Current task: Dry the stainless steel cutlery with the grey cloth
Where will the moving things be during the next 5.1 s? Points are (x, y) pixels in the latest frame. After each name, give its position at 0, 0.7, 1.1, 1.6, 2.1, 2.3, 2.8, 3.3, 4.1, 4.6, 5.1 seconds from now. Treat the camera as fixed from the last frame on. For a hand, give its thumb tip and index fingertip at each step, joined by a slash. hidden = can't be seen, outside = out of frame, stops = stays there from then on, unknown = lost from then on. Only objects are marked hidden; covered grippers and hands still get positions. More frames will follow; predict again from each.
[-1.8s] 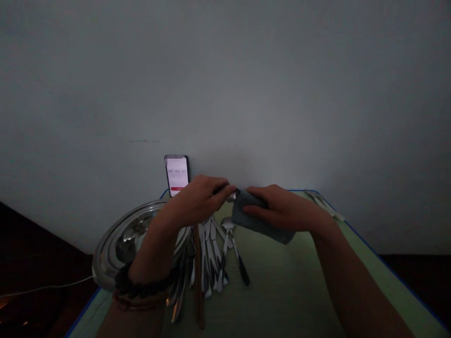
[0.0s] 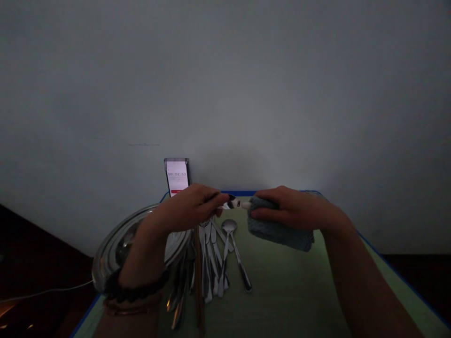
grey cloth: (279, 227) (277, 226) (269, 224) (280, 234) (275, 225) (281, 231) (269, 229) (261, 221) (276, 219) (266, 219) (271, 215)
steel fork: (240, 204) (239, 200) (239, 201) (242, 199) (241, 202) (243, 209) (237, 201) (234, 198) (240, 197) (238, 197) (244, 189)
left hand: (230, 199)/(220, 216) (225, 196)/(216, 213) (243, 197)/(227, 215) (238, 192)/(232, 193) (238, 203)/(240, 199) (239, 214)/(236, 225) (242, 209)/(237, 218) (240, 207)/(236, 218) (223, 199)/(219, 209) (232, 199)/(235, 193) (226, 187)/(232, 187)
right hand: (252, 215)/(256, 217) (252, 212)/(255, 214) (246, 208)/(248, 210) (248, 215)/(243, 218) (248, 213)/(251, 213) (248, 218)/(256, 221) (245, 217)/(244, 215) (242, 208)/(243, 215) (252, 204)/(253, 207) (243, 210)/(245, 203) (249, 206)/(251, 202)

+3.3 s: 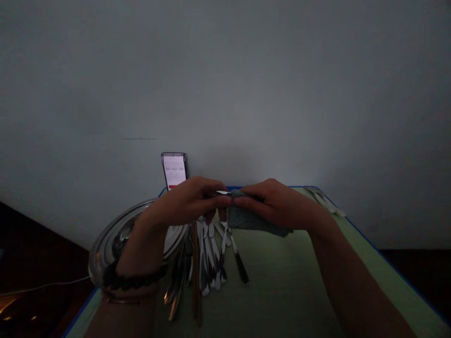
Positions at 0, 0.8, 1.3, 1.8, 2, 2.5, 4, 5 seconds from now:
grey cloth: (254, 216) (269, 215) (259, 214) (265, 211) (262, 206) (254, 211) (272, 222) (252, 230)
steel fork: (228, 193) (234, 193) (232, 192) (237, 185) (238, 185) (229, 197) (233, 200) (239, 184)
left hand: (234, 203)/(230, 213) (217, 194)/(213, 205) (226, 195)/(229, 189) (220, 183)/(226, 182) (222, 194)/(230, 183) (226, 208)/(222, 207) (226, 205)/(220, 216) (238, 184)/(231, 198)
right hand: (236, 203)/(237, 210) (246, 200)/(248, 202) (237, 205)/(239, 199) (243, 201)/(245, 197) (246, 202)/(243, 193) (237, 211)/(238, 201) (245, 207)/(249, 210) (243, 202)/(238, 176)

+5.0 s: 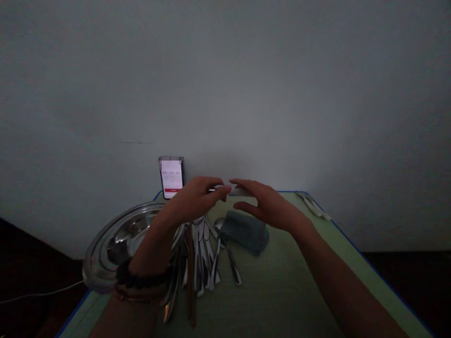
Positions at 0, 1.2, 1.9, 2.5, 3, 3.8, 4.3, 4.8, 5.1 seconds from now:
grey cloth: (245, 232) (252, 227) (253, 238) (239, 238) (246, 218) (244, 215) (250, 187) (231, 179) (230, 183)
steel fork: (232, 190) (301, 196) (307, 199) (302, 207) stops
steel spoon: (216, 255) (216, 255) (216, 255) (216, 255) (219, 257) (212, 221) (205, 187) (210, 186) (215, 186)
left hand: (232, 189)/(225, 203) (275, 235)/(276, 224) (271, 228)/(270, 227) (210, 225)/(214, 224) (226, 233)/(220, 233) (220, 214)/(216, 221) (216, 186)/(218, 189) (220, 187)/(217, 198) (222, 195)/(221, 204)
right hand: (237, 206)/(232, 182) (300, 201)/(303, 199) (302, 199)/(302, 197) (245, 222)/(243, 221) (253, 208)/(253, 207) (240, 234)/(241, 213) (264, 184)/(259, 187) (248, 169)/(239, 177) (227, 181)/(224, 181)

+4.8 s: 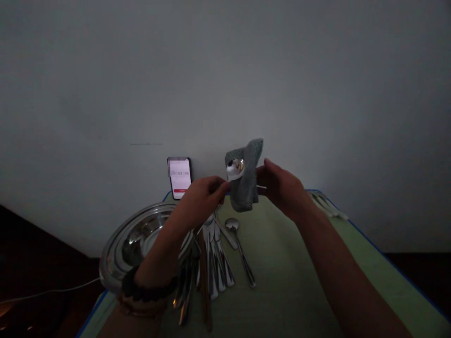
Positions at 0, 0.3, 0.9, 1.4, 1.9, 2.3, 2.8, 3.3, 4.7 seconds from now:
grey cloth: (244, 177) (242, 181) (276, 170) (279, 219) (254, 211) (269, 165) (253, 179) (270, 166) (269, 172)
steel spoon: (223, 185) (228, 184) (242, 183) (239, 207) (219, 202) (236, 179) (248, 188) (242, 186) (238, 189)
left hand: (231, 185)/(228, 197) (233, 194)/(232, 203) (216, 195)/(213, 208) (228, 207)/(214, 222) (219, 200)/(208, 217) (223, 185)/(211, 205) (244, 194)/(240, 206) (235, 198)/(223, 216) (232, 188)/(211, 210)
right hand: (261, 166)/(251, 174) (238, 180)/(235, 179) (272, 172)/(268, 167) (274, 221)/(271, 227) (252, 212)/(244, 215) (272, 157)/(265, 161) (259, 169)/(251, 170) (269, 161)/(267, 162) (266, 162)/(263, 165)

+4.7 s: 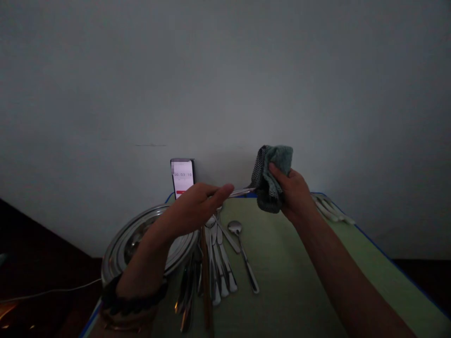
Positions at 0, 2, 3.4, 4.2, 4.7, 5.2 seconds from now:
grey cloth: (272, 175) hidden (266, 198) (261, 181) (269, 177) (272, 178)
steel spoon: (240, 192) (234, 187) (232, 192) (240, 192) (237, 191) (251, 193)
left hand: (234, 190)/(213, 212) (227, 192)/(209, 208) (225, 195)/(208, 210) (240, 198)/(228, 216) (230, 202)/(214, 222) (252, 201)/(234, 221)

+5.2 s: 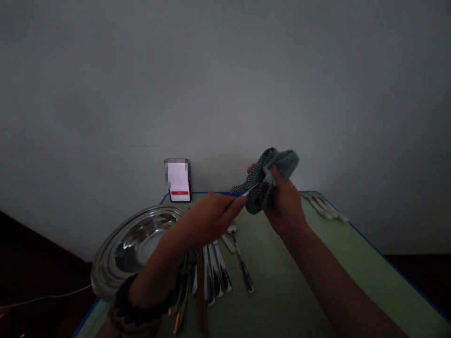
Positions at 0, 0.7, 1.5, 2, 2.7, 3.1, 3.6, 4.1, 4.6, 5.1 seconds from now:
grey cloth: (268, 177) (270, 176) (265, 181) (266, 193) (263, 178) (257, 184) (262, 182) (245, 199) (267, 215) (261, 213)
steel spoon: (247, 192) (237, 194) (234, 181) (234, 190) (235, 186) (240, 195) (244, 211) (224, 181) (234, 196) (229, 197)
left hand: (248, 201)/(229, 221) (223, 215)/(228, 230) (219, 191)/(207, 209) (224, 196)/(203, 208) (228, 188)/(212, 206) (245, 198)/(239, 211) (239, 217)/(228, 235) (226, 181)/(224, 183) (211, 185)/(205, 193) (207, 182)/(206, 193)
right hand: (273, 164)/(260, 164) (274, 165)/(264, 161) (262, 171)/(258, 168) (258, 192)/(255, 189) (271, 164)/(262, 164) (261, 172)/(256, 174) (266, 168)/(258, 174) (239, 191)/(237, 198) (254, 208)/(250, 211) (251, 208)/(247, 212)

